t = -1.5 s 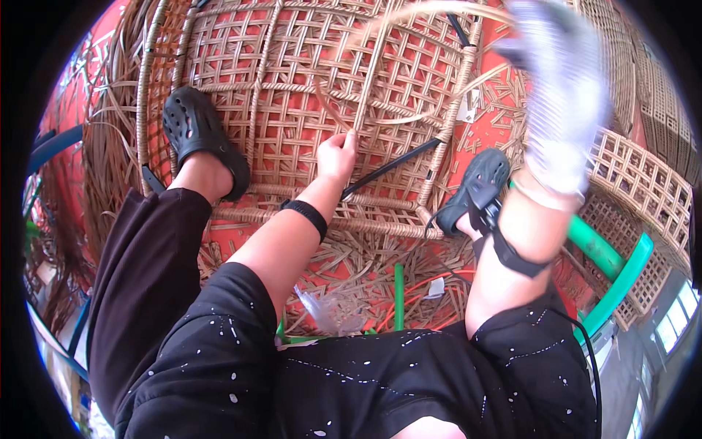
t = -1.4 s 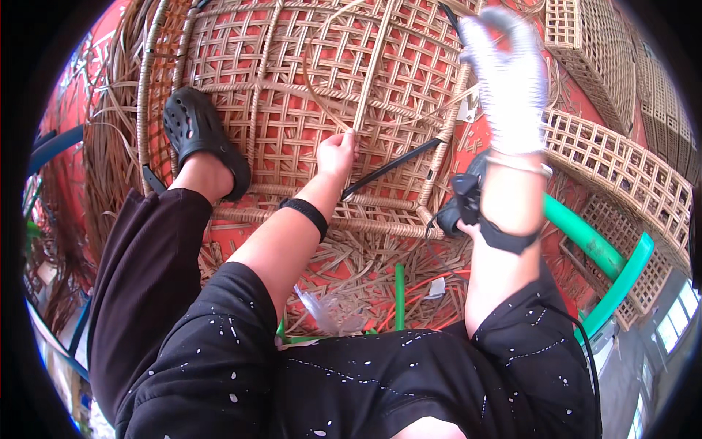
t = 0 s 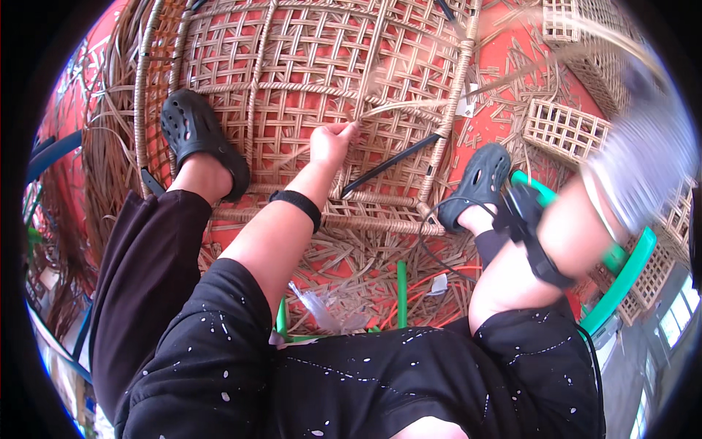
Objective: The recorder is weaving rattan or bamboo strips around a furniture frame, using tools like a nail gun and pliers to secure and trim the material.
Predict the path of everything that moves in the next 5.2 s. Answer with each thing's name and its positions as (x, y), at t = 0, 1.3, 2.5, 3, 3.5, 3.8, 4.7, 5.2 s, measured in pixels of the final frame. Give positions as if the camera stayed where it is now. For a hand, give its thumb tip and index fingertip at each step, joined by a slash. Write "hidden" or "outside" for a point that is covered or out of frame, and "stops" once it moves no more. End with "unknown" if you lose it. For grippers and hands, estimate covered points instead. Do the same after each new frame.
long tan rattan strip: (422, 104) (513, 71) (330, 33) (398, 165) (266, 118) (265, 123) (411, 84) (437, 73)
left hand: (355, 128)/(352, 132) (360, 119)/(354, 123) (344, 115)/(348, 126) (347, 115)/(352, 125) (348, 113)/(354, 123) (348, 114)/(351, 124) (344, 131)/(341, 125) (353, 126)/(337, 156)

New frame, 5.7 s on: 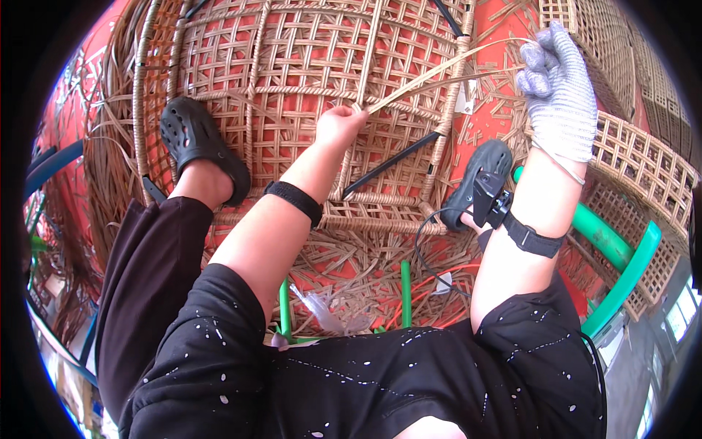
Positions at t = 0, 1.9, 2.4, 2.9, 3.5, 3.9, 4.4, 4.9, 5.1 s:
long tan rattan strip: (439, 69) (492, 74) (519, 136) (535, 43) (357, 67) (270, 157) (269, 150) (280, 142) (281, 150)
left hand: (364, 115)/(357, 118) (255, 45)/(224, 58) (376, 129)/(357, 119) (355, 112)/(356, 126) (351, 106)/(354, 118) (349, 110)/(357, 120) (346, 110)/(353, 122) (348, 110)/(356, 122) (348, 111)/(350, 122)
right hand: (556, 32)/(542, 41) (663, 99)/(648, 80) unknown

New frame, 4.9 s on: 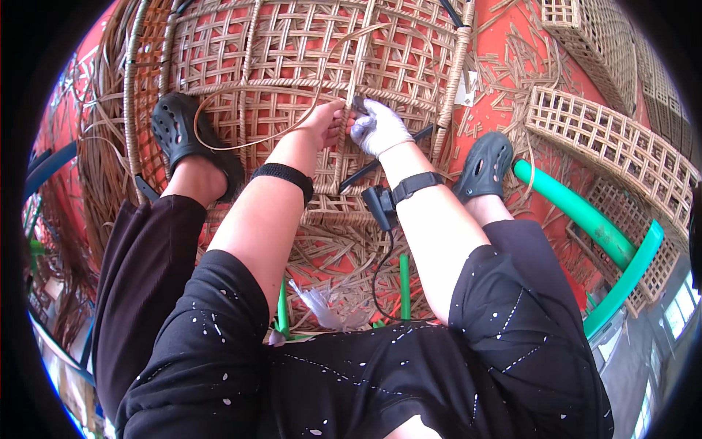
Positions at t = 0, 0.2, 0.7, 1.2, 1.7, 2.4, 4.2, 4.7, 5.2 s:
long tan rattan strip: (274, 136) (276, 144) (452, 45) (324, 86) (313, 80) (304, 77) (492, 66) (305, 34) (311, 39)
left hand: (344, 102)/(353, 114) (344, 103)/(347, 114) (362, 107)/(357, 99) (346, 97)/(347, 106) (342, 91)/(335, 105) (348, 111)/(339, 93) (354, 74)/(346, 78) (348, 71)/(336, 77) (339, 70)/(329, 71)

